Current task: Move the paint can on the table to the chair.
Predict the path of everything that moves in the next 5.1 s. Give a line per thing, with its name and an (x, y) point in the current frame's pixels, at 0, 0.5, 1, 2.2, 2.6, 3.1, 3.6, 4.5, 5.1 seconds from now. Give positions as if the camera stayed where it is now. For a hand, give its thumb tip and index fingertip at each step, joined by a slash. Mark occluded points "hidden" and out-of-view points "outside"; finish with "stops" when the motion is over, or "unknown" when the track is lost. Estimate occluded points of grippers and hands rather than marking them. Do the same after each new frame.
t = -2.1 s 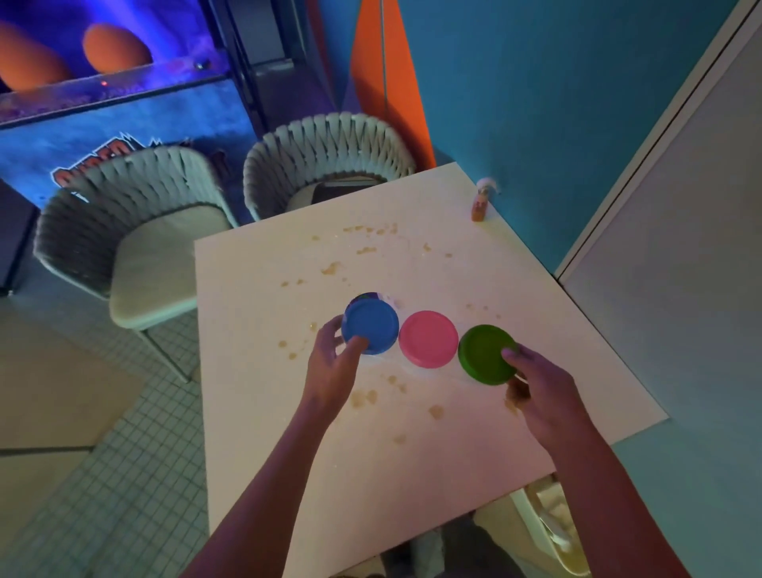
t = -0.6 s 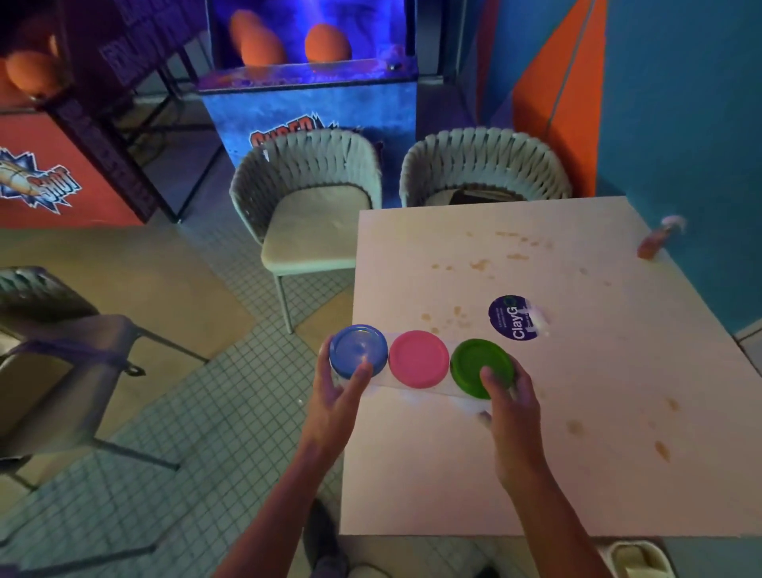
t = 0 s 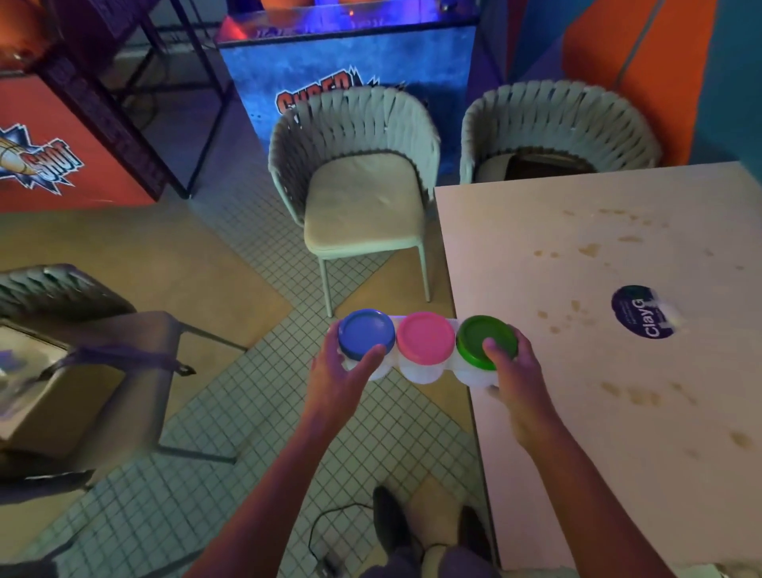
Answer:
three-pot paint set with blue, pink and green lids: (425, 344) (418, 302) (395, 210) (369, 134) (373, 144) (378, 152) stops
left hand: (383, 347)/(361, 323) (382, 298)/(364, 277) (363, 204)/(348, 197) (348, 126)/(339, 128) (358, 141)/(346, 140) (363, 149)/(352, 149) (358, 153)/(349, 146) (384, 133)/(394, 124) (456, 159)/(476, 153)
right hand: (487, 341)/(498, 326) (473, 305)/(486, 297) (439, 212)/(448, 208) (401, 142)/(409, 143) (399, 151)/(408, 151) (401, 158)/(409, 157) (398, 157)/(412, 157) (401, 138)/(420, 134) (471, 169)/(497, 166)

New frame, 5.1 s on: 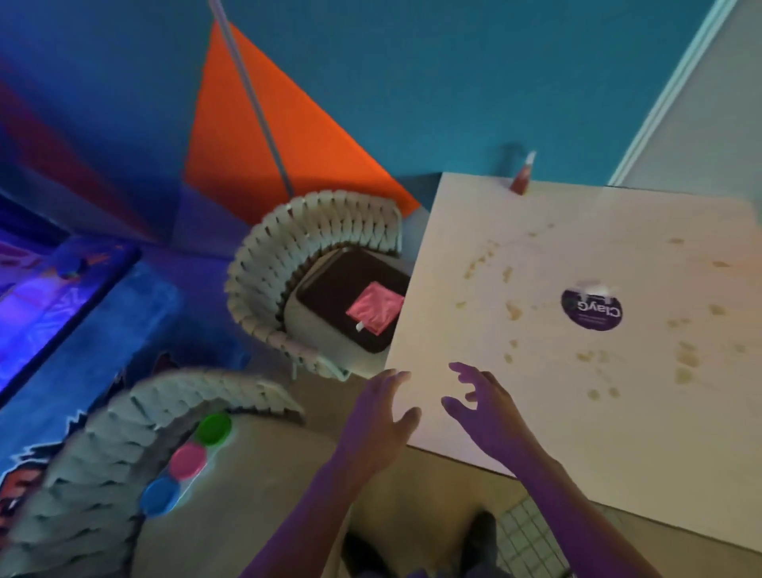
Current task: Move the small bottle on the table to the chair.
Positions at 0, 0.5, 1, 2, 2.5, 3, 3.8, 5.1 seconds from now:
small orange spray bottle: (523, 176) (523, 176) (523, 176) (525, 175) (531, 177) (538, 192) (433, 325) (174, 516)
left hand: (417, 409)/(406, 374) (535, 323)/(530, 293) (550, 197)/(545, 175) (519, 183)/(520, 170) (526, 180)/(526, 174) (532, 200)/(529, 185) (435, 343)/(424, 318) (171, 531)/(166, 519)
right hand: (444, 398)/(450, 364) (575, 322)/(578, 299) (586, 213)/(591, 200) (529, 187)/(538, 176) (532, 190)/(532, 187) (539, 206)/(539, 194) (445, 342)/(433, 325) (192, 517)/(179, 506)

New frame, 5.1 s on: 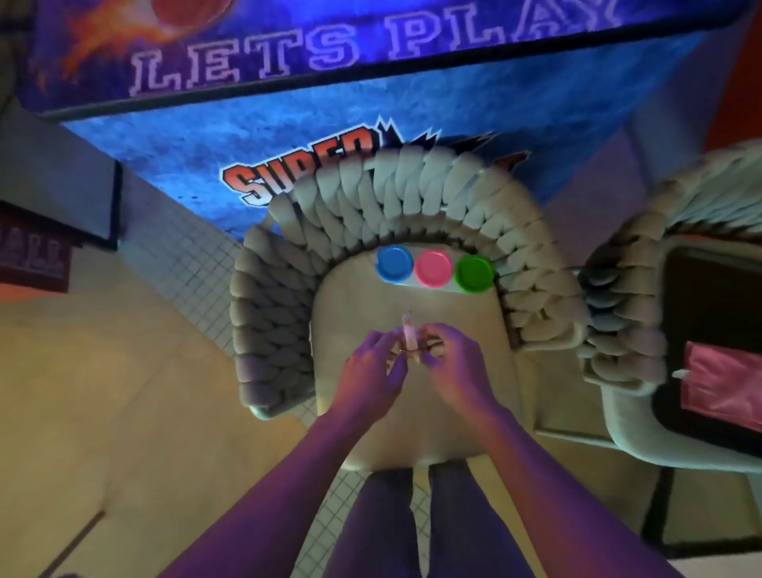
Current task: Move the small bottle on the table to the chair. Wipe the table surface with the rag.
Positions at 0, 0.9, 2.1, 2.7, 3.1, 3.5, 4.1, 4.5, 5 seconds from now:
small orange spray bottle: (411, 340) (409, 307) stops
left hand: (406, 359)/(407, 335) (402, 321)/(401, 299) (438, 388)/(437, 350) (592, 547)/(602, 498) outside outside outside outside/(759, 352) (716, 364)/(712, 341)
right hand: (418, 357)/(419, 335) (407, 312)/(411, 301) (474, 400)/(490, 370) outside/(679, 556) outside outside outside outside (749, 376)/(754, 347)

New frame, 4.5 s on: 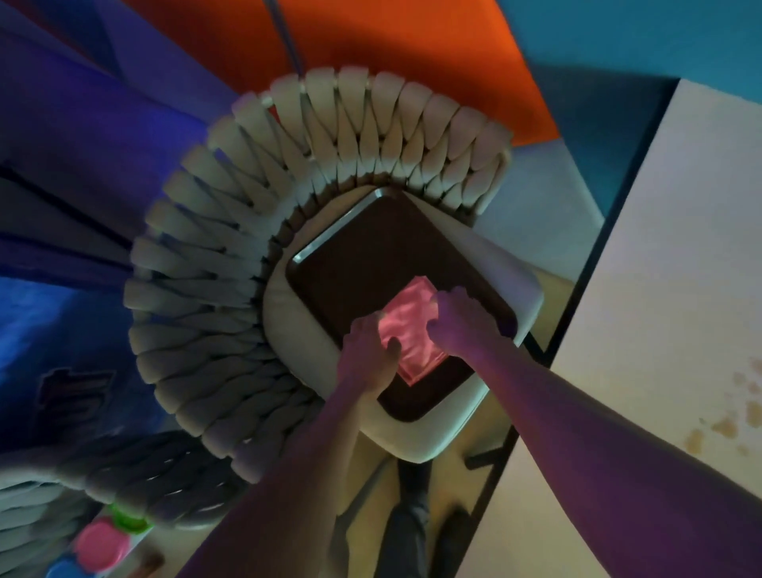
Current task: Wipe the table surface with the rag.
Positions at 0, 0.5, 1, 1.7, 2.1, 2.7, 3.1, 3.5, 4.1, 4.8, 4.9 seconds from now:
pink rag: (411, 329) (419, 335) (413, 338) (455, 533) outside outside outside outside outside outside outside
left hand: (396, 338)/(383, 311) (395, 326)/(381, 305) (397, 343)/(390, 335) (396, 525)/(378, 489) outside outside outside outside outside outside outside
right hand: (432, 317)/(433, 295) (421, 308)/(406, 278) (425, 320)/(424, 307) (501, 524)/(501, 490) outside outside outside outside outside outside outside

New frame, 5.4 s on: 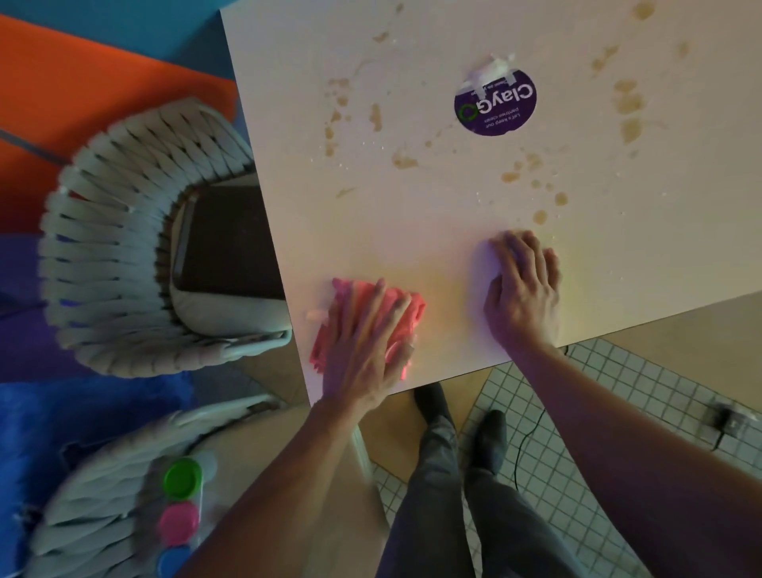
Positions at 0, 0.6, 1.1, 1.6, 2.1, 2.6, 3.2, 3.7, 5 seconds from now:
pink rag: (367, 329) (397, 291) (346, 334) (311, 247) (325, 167) (400, 153) (387, 159) (330, 209) (352, 115)
left hand: (407, 335)/(399, 294) (438, 279)/(430, 249) (374, 331)/(373, 298) (331, 223)/(317, 206) (350, 138)/(336, 124) (439, 144)/(444, 129) (425, 140)/(422, 125) (356, 191)/(354, 174) (377, 91)/(377, 75)
right hand: (507, 277)/(502, 239) (501, 279)/(503, 239) (486, 266)/(474, 228) (463, 146)/(460, 121) (472, 118)/(470, 91) (473, 115)/(471, 91) (467, 114)/(469, 97) (461, 130)/(464, 96) (439, 72)/(439, 47)

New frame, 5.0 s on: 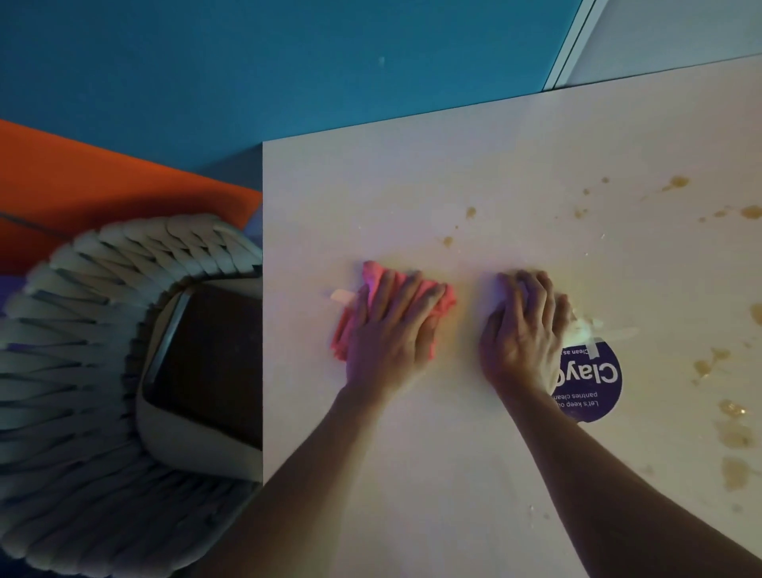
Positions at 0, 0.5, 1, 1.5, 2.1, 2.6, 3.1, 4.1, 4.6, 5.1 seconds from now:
pink rag: (391, 313) (368, 230) (443, 263) (442, 265) (438, 253) (409, 206) (366, 222) (375, 214) (429, 309) (481, 280)
left hand: (428, 314)/(431, 288) (406, 212)/(400, 188) (395, 256)/(395, 228) (380, 278)/(369, 257) (374, 277)/(363, 255) (312, 280)/(299, 254) (310, 280)/(298, 255) (311, 281)/(298, 256) (309, 284)/(297, 257) (394, 280)/(379, 256)
right hand: (507, 311)/(512, 278) (506, 309)/(512, 276) (506, 309)/(510, 276) (503, 305)/(519, 271) (407, 272)/(419, 230) (378, 215)/(392, 182) (340, 252)/(345, 220) (356, 235)/(352, 220) (411, 334)/(406, 310) (464, 297)/(461, 266)

